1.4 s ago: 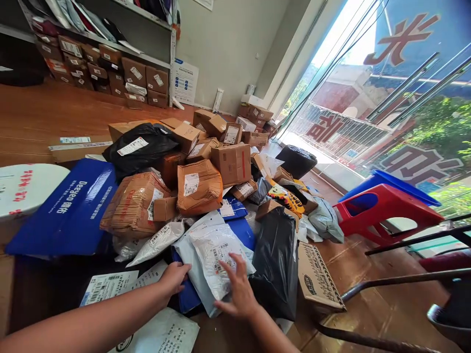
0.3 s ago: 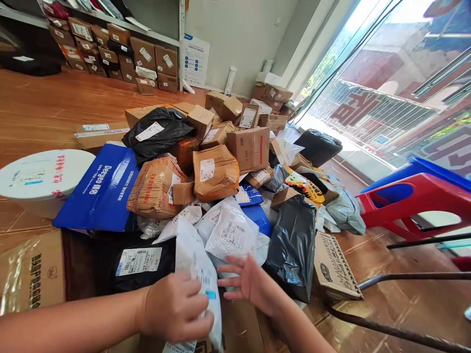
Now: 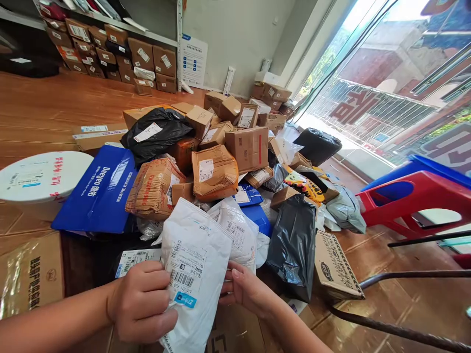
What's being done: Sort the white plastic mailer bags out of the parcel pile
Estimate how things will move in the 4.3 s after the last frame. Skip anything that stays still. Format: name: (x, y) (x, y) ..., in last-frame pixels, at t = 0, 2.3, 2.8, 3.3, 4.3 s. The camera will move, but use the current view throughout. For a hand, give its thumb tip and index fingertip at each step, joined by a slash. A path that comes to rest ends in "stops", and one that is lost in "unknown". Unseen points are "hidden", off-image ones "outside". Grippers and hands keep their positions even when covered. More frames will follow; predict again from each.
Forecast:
white padded STO mailer bag: (239, 233) (236, 238) (226, 217) (246, 256) (269, 273)
flat white mailer with red logo: hidden (177, 257) (177, 257) (177, 257) (234, 257)
left hand: (176, 313)/(171, 313) (244, 266)/(258, 261) (219, 202)/(219, 202) (227, 213)/(231, 212) (224, 235)/(233, 219)

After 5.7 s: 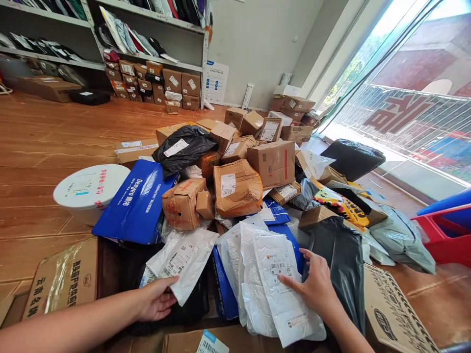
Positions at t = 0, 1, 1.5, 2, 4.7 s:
white padded STO mailer bag: (254, 294) (254, 294) (280, 302) hidden hidden
flat white mailer with red logo: (283, 286) (194, 352) (229, 350) stops
crumpled white STO mailer bag: (183, 260) (189, 265) (190, 252) (281, 310) (282, 284)
left hand: (178, 275)/(176, 283) (177, 279)/(177, 274) (167, 225)/(179, 228) (275, 263)/(281, 264) (285, 317)/(261, 274)
right hand: (278, 270)/(295, 251) (222, 319)/(213, 301) (247, 290)/(253, 251) unknown

